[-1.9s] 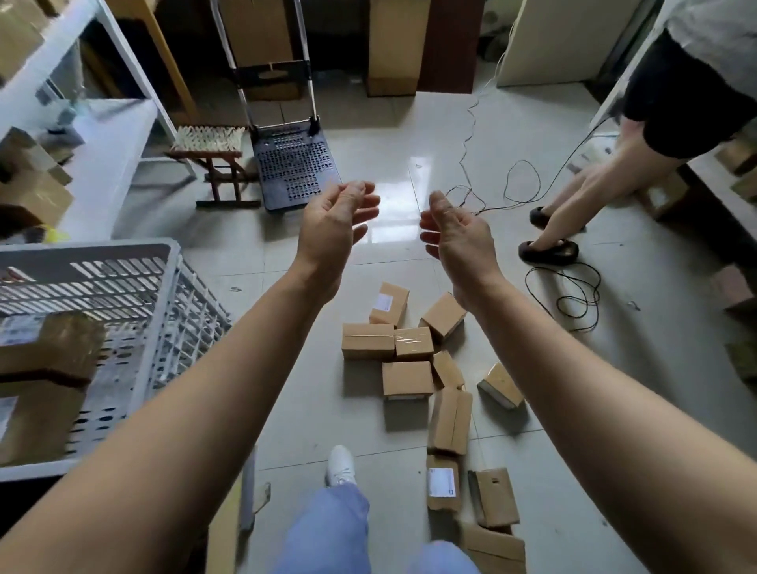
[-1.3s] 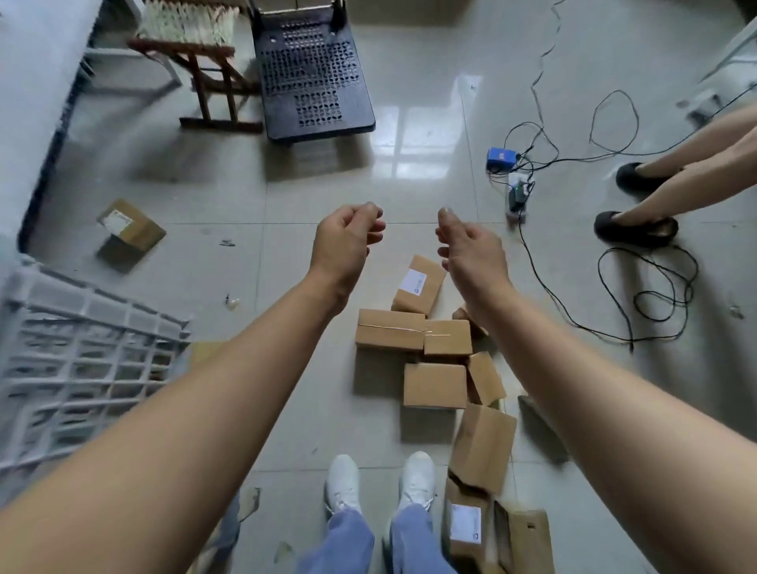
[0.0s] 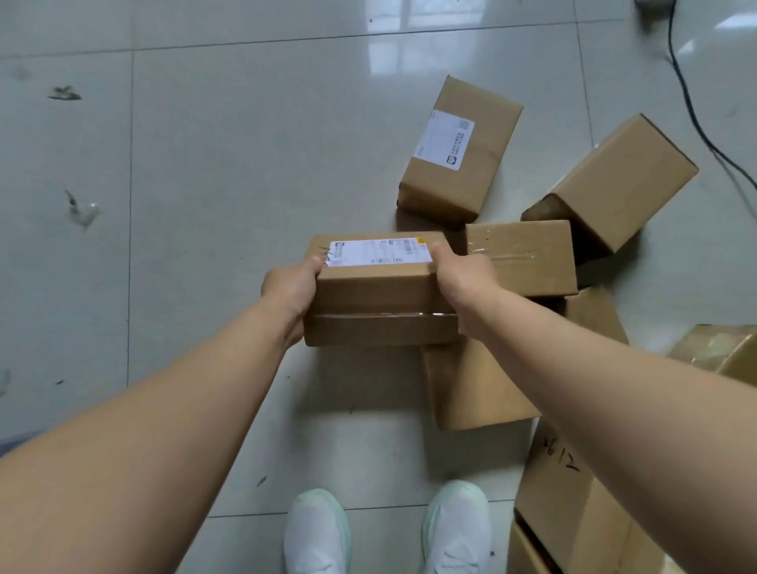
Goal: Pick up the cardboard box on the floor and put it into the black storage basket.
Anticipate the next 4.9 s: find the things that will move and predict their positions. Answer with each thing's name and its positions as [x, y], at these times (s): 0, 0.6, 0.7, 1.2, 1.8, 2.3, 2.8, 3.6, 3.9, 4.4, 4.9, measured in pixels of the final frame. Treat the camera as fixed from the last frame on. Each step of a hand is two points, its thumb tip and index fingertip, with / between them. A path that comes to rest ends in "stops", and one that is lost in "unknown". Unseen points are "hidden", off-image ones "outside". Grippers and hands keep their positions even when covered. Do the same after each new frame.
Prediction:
cardboard box with white and yellow shipping label: [378, 288] [338, 177] [303, 60] hidden hidden hidden hidden hidden hidden hidden hidden
left hand: [322, 262]/[325, 270] [223, 210]/[232, 198] [129, 118]/[139, 94] unknown
right hand: [438, 238]/[451, 261] [435, 103]/[433, 170] outside/[445, 60] unknown

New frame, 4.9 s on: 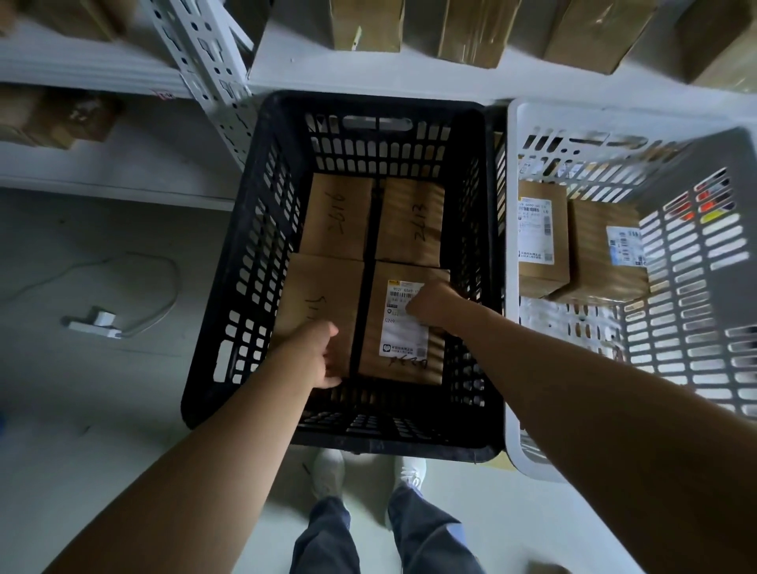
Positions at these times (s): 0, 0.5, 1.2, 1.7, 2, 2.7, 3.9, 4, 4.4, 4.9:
left hand: [339, 337]/[334, 344] [310, 338]/[306, 338] [341, 214]/[341, 225] [545, 41]/[521, 99] unknown
right hand: [421, 310]/[413, 313] [416, 351]/[417, 352] [393, 240]/[388, 246] [644, 117]/[546, 181] unknown

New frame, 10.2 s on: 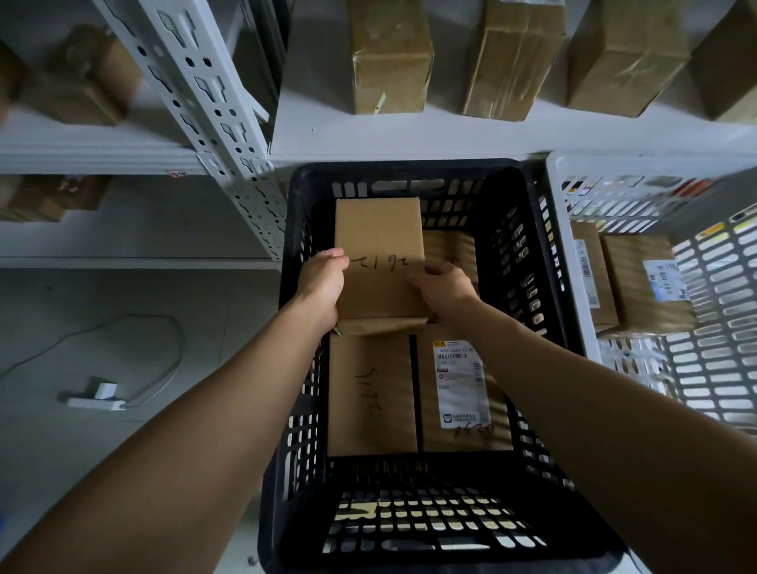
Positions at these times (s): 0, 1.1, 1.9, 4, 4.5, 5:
left hand: [346, 262]/[345, 251] [331, 261]/[326, 269] [355, 266]/[354, 275] [328, 268]/[332, 288] unknown
right hand: [410, 269]/[418, 268] [407, 258]/[404, 270] [436, 258]/[441, 261] [429, 264]/[411, 284] unknown

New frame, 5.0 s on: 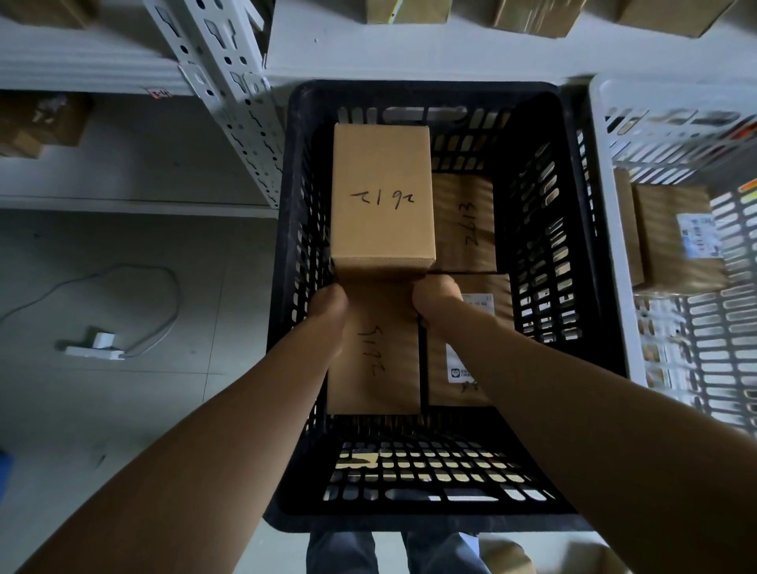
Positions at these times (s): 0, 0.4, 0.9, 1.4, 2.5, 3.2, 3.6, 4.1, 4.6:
left hand: [330, 292]/[335, 297] [330, 262]/[335, 273] [340, 220]/[349, 232] outside unknown
right hand: [420, 299]/[418, 294] [428, 279]/[433, 279] [457, 221]/[444, 216] unknown

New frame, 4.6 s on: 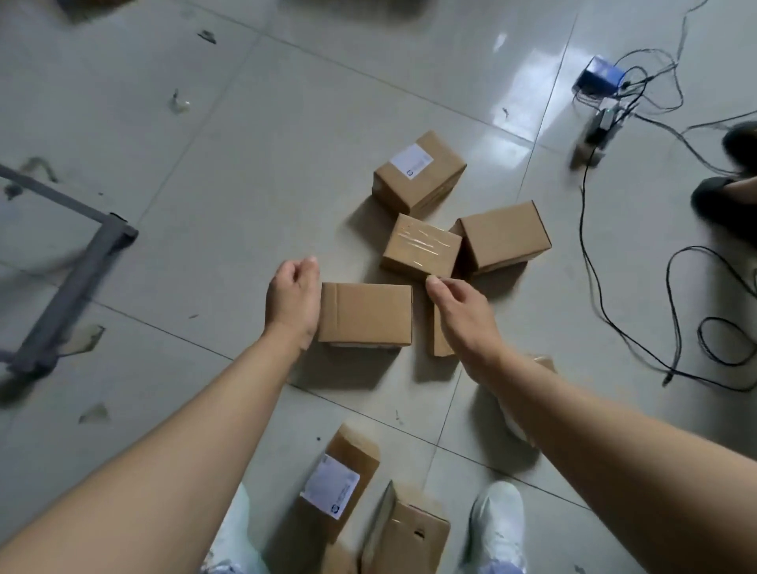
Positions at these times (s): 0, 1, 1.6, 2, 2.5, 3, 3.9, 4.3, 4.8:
creased cardboard box with taped side label: [365, 315] [360, 225] hidden hidden hidden hidden hidden hidden hidden
left hand: [310, 257]/[318, 272] [290, 178]/[292, 208] unknown
right hand: [429, 272]/[428, 276] [417, 159]/[418, 201] unknown

